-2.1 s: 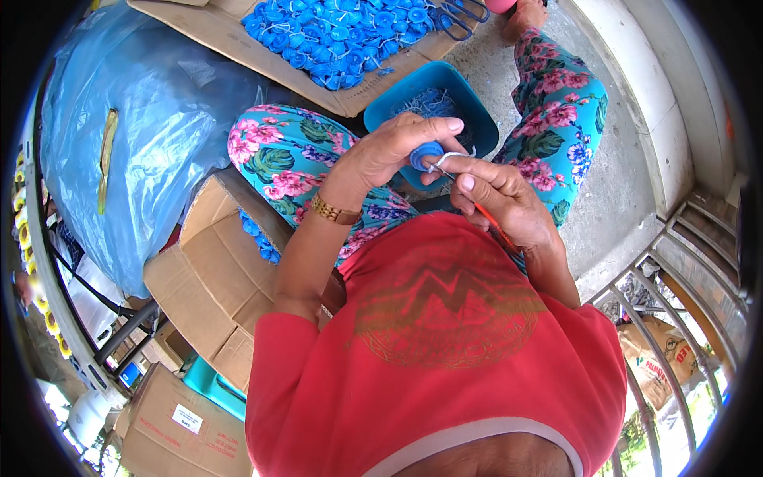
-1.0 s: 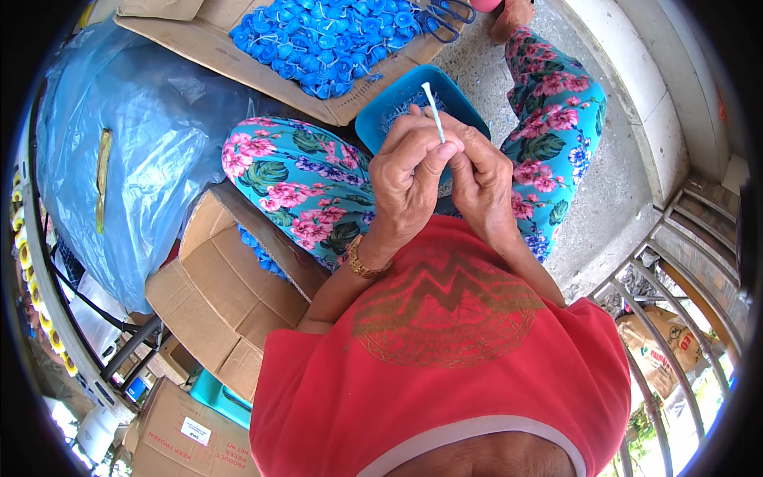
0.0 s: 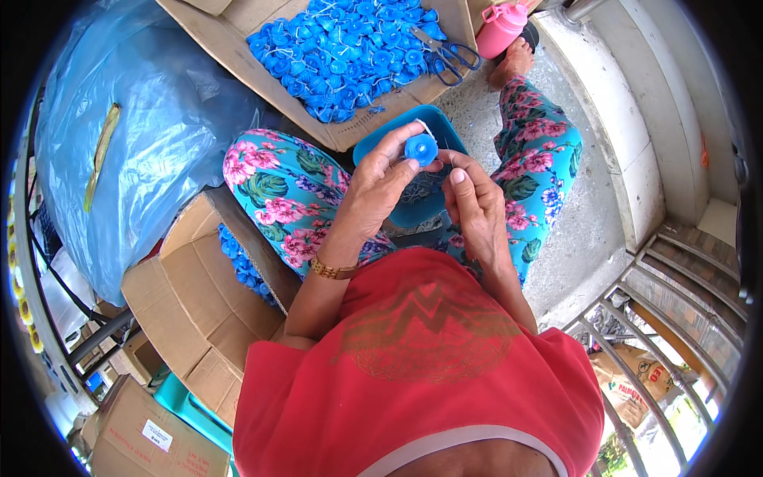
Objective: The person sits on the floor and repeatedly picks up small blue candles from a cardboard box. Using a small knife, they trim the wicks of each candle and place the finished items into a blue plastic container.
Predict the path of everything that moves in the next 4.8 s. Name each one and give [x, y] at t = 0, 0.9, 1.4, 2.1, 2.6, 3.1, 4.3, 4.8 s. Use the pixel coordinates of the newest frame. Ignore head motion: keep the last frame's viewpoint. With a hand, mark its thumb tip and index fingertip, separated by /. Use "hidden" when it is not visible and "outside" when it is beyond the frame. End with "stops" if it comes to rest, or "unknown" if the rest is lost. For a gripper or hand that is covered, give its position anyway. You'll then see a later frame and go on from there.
small blue candle: [420, 149] [428, 151] [450, 164] [453, 160] [463, 175] [448, 188] [436, 188] [432, 170]
small orange-handled knife: [453, 174] [455, 174] [470, 200] [472, 186] [488, 225] [470, 211] [468, 210] [481, 224]
left hand: [420, 160]/[423, 128] [436, 163]/[437, 132] [458, 187]/[452, 135] [463, 190]/[468, 130] [472, 199]/[468, 147] [433, 201]/[449, 148] [410, 184]/[455, 159] [400, 152]/[448, 146]
right hand: [456, 168]/[442, 157] [459, 175]/[448, 159] [474, 211]/[479, 165] [471, 197]/[483, 143] [494, 187]/[478, 159] [469, 219]/[476, 170] [464, 216]/[463, 178] [483, 205]/[462, 161]

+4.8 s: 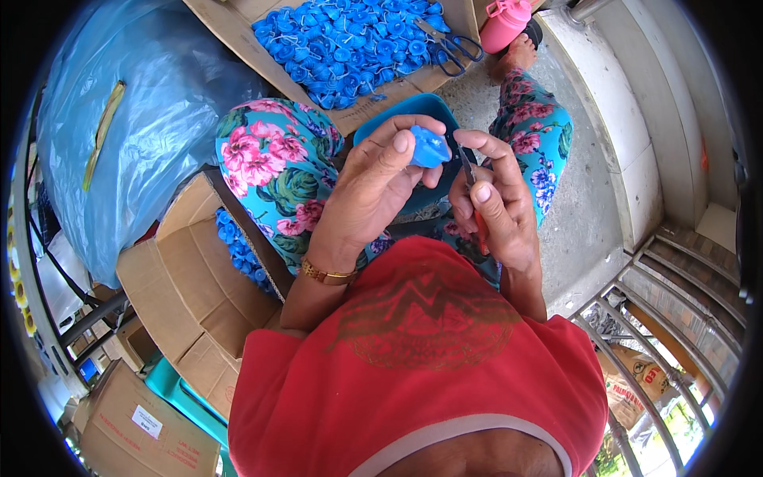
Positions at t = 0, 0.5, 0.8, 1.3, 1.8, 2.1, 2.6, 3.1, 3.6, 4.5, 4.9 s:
small blue candle: [428, 148] [421, 140] [427, 141] [432, 156] [438, 185] [441, 172] [437, 151] [436, 167] [442, 177] [439, 153] [442, 148]
small orange-handled knife: [476, 203] [455, 175] [449, 179] [456, 183] [470, 191] [489, 206] [465, 189] [465, 188] [470, 190] [468, 186] [483, 202]
left hand: [397, 129]/[444, 126] [410, 129]/[435, 110] [409, 127]/[438, 115] [428, 148]/[444, 130] [445, 196]/[457, 153] [455, 198]/[453, 130] [448, 181]/[447, 123] [446, 195]/[448, 137] [444, 205]/[459, 148] [412, 128]/[448, 134] [436, 156]/[446, 117]
right hand: [478, 182]/[458, 141] [458, 182]/[450, 141] [448, 187]/[450, 141] [454, 190]/[459, 151] [468, 203]/[463, 159] [505, 187]/[470, 142] [468, 197]/[461, 149] [466, 198]/[461, 155] [471, 197]/[467, 160] [467, 193]/[460, 150] [490, 188]/[466, 143]

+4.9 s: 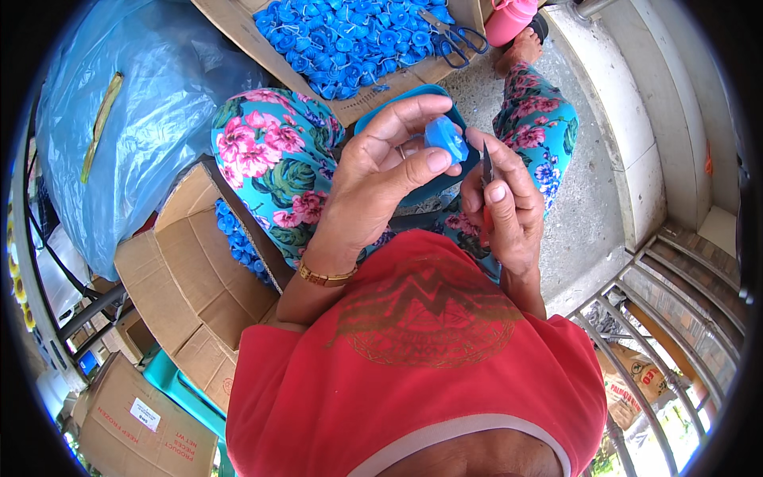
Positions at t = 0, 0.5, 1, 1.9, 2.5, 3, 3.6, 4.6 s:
small blue candle: [446, 140] [442, 138] [447, 149] [454, 172] [453, 156] [444, 146] [447, 159] [239, 173]
small orange-handled knife: [486, 197] [470, 181] [475, 182] [479, 178] [491, 189] [465, 185] [470, 195] [488, 196]
left hand: [440, 148]/[450, 108] [449, 166]/[445, 107] [455, 176]/[453, 121] [459, 202]/[468, 140] [447, 177]/[458, 122] [452, 173]/[453, 115] [450, 175]/[463, 130] [213, 195]/[265, 123]
right hand: [494, 182]/[470, 136] [472, 188]/[462, 139] [474, 190]/[470, 147] [481, 189]/[482, 151] [499, 169]/[481, 131] [466, 195]/[467, 145] [468, 203]/[468, 155] [496, 161]/[479, 130]

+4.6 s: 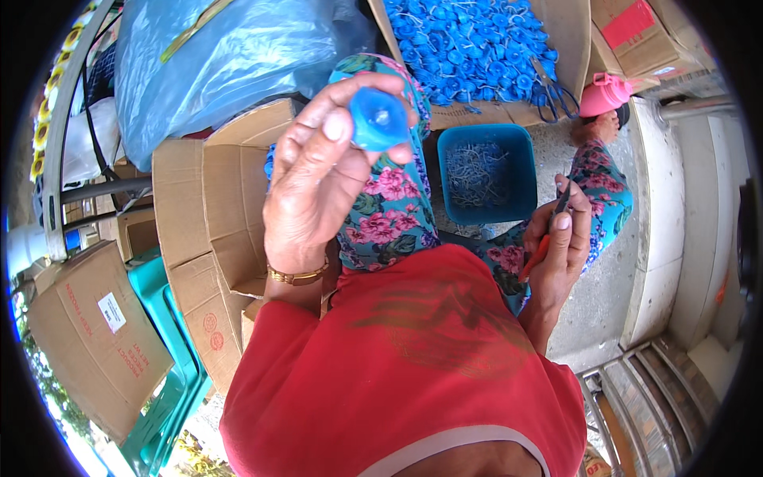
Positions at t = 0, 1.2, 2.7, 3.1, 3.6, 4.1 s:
small blue candle: [378, 119] [450, 146] hidden hidden hidden hidden
small orange-handled knife: [546, 236] [549, 221] [498, 171] [538, 200] [563, 204] [573, 209]
small blue candle: hidden hidden hidden [547, 91] [579, 151] [577, 172]
left hand: [357, 124]/[412, 91] [432, 151]/[445, 106] [508, 43]/[511, 31] [546, 97]/[543, 81] [572, 173]/[583, 122] [566, 199]/[586, 148]
right hand: [564, 210]/[557, 180] [565, 206]/[561, 168] [502, 171]/[488, 167] [552, 172]/[541, 152] [563, 206]/[587, 164] [561, 208]/[604, 168]

